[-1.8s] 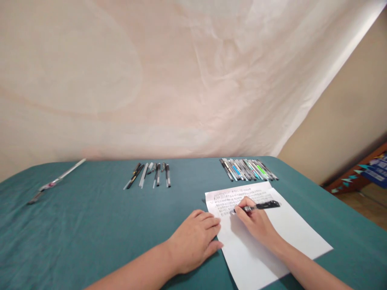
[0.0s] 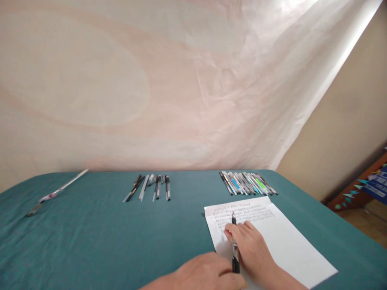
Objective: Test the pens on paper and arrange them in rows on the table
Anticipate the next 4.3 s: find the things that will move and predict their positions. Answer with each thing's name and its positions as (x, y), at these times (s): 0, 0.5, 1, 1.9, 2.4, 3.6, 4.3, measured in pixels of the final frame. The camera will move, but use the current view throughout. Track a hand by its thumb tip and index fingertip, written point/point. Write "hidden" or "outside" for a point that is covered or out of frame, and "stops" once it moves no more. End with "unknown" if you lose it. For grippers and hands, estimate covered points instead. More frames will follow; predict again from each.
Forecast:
black retractable pen: (235, 243) (226, 237) (228, 226) (221, 182) (221, 189) stops
clear pen with black grip: (167, 188) (167, 188) (167, 188) (167, 188) (167, 188) (174, 199) (180, 206)
left hand: outside/(239, 288) outside/(239, 262) (231, 285)/(236, 248) (180, 205)/(177, 194) (182, 209)/(177, 198) (188, 217)/(183, 212) (175, 216)/(175, 211)
right hand: (229, 233)/(227, 235) (235, 229)/(229, 217) (228, 226)/(231, 235) (224, 183)/(226, 185) (190, 193)/(191, 195) (182, 172)/(181, 178) (189, 171)/(191, 173)

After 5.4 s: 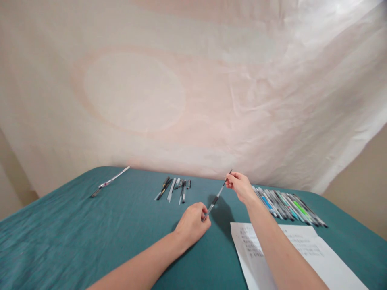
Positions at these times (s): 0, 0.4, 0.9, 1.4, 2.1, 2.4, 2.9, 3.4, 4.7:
clear pen with black grip: (211, 207) (212, 202) (209, 198) (208, 199) (211, 201) (210, 199) (216, 203) stops
left hand: (206, 218)/(208, 215) (209, 214)/(210, 212) (209, 212)/(208, 211) (210, 213)/(208, 212) (209, 216)/(208, 214) (210, 215)/(209, 213) (213, 218)/(212, 215) (214, 219)/(213, 216) (212, 217)/(216, 217)
right hand: (226, 175)/(227, 178) (219, 178)/(222, 182) (201, 188)/(200, 188) (188, 191)/(187, 191) (195, 191)/(195, 191) (200, 196)/(199, 198) (236, 184)/(232, 184) (230, 186)/(227, 185) (223, 192)/(220, 193)

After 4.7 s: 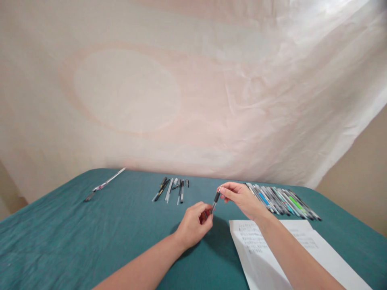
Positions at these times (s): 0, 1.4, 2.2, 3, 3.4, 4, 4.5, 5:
clear pen with black grip: (215, 204) (215, 202) (210, 201) (293, 239) (300, 247) stops
left hand: (211, 216)/(214, 216) (213, 215)/(213, 215) (214, 208)/(210, 209) (250, 275)/(261, 261) (248, 273)/(257, 260) stops
right hand: (221, 190)/(218, 191) (221, 189)/(213, 189) (219, 196)/(211, 185) (278, 236)/(276, 243) (278, 243)/(281, 250) stops

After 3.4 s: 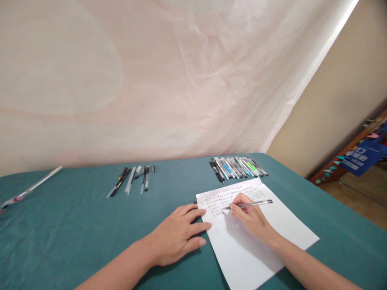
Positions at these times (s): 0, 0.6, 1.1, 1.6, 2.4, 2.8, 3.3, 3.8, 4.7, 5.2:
clear pen with black grip: (248, 205) (249, 205) (249, 205) (249, 205) (252, 202) (250, 206) (249, 206) (247, 210) (242, 221) (241, 222)
small pen cap: (154, 169) (154, 169) (154, 169) (154, 169) (154, 169) (154, 169) (170, 175) (188, 181) (189, 195) (189, 196)
left hand: (203, 243)/(214, 227) (203, 244)/(213, 228) (203, 244)/(213, 229) (203, 244)/(213, 229) (202, 244)/(212, 230) (174, 191)/(177, 186) (157, 167)/(157, 172) (192, 184)/(193, 180) (193, 197)/(190, 195) (193, 198)/(190, 196)
right hand: (233, 206)/(235, 211) (234, 206)/(237, 213) (234, 206)/(237, 212) (234, 206)/(236, 212) (236, 202)/(239, 208) (232, 206)/(232, 207) (236, 202)/(235, 204) (234, 205)/(232, 209) (230, 216)/(223, 220) (228, 214)/(220, 216)

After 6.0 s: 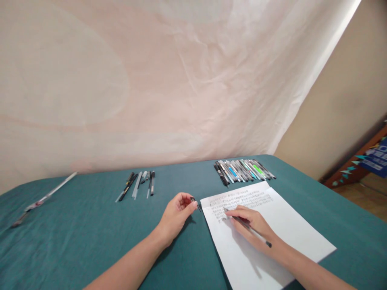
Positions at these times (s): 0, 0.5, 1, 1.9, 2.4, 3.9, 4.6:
clear pen with black grip: (248, 227) (248, 227) (248, 228) (214, 217) (214, 211) (189, 205) (215, 174)
small pen cap: (194, 201) (194, 200) (194, 201) (184, 196) (188, 200) (175, 198) hidden
left hand: (197, 203)/(194, 201) (196, 203)/(194, 201) (197, 203)/(194, 201) (182, 195)/(184, 198) (186, 199)/(187, 201) (175, 193)/(176, 194) (168, 191)/(174, 192)
right hand: (234, 220)/(226, 218) (234, 221)/(228, 214) (235, 220)/(228, 215) (204, 213)/(203, 212) (206, 208)/(205, 210) (212, 208)/(211, 209) (220, 182)/(222, 183)

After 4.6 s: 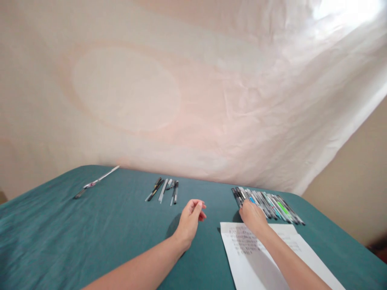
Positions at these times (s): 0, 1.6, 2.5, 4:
clear pen barrel with black grip: (176, 193) (191, 201) (199, 218) (217, 205)
thin ink refill: (173, 194) (188, 200) (204, 222) (231, 181)
left hand: (201, 202)/(204, 205) (197, 210)/(205, 219) (185, 201)/(187, 199) (214, 219)/(217, 216)
right hand: (244, 208)/(244, 210) (195, 221)/(184, 220) (198, 215)/(199, 216) (231, 182)/(230, 182)

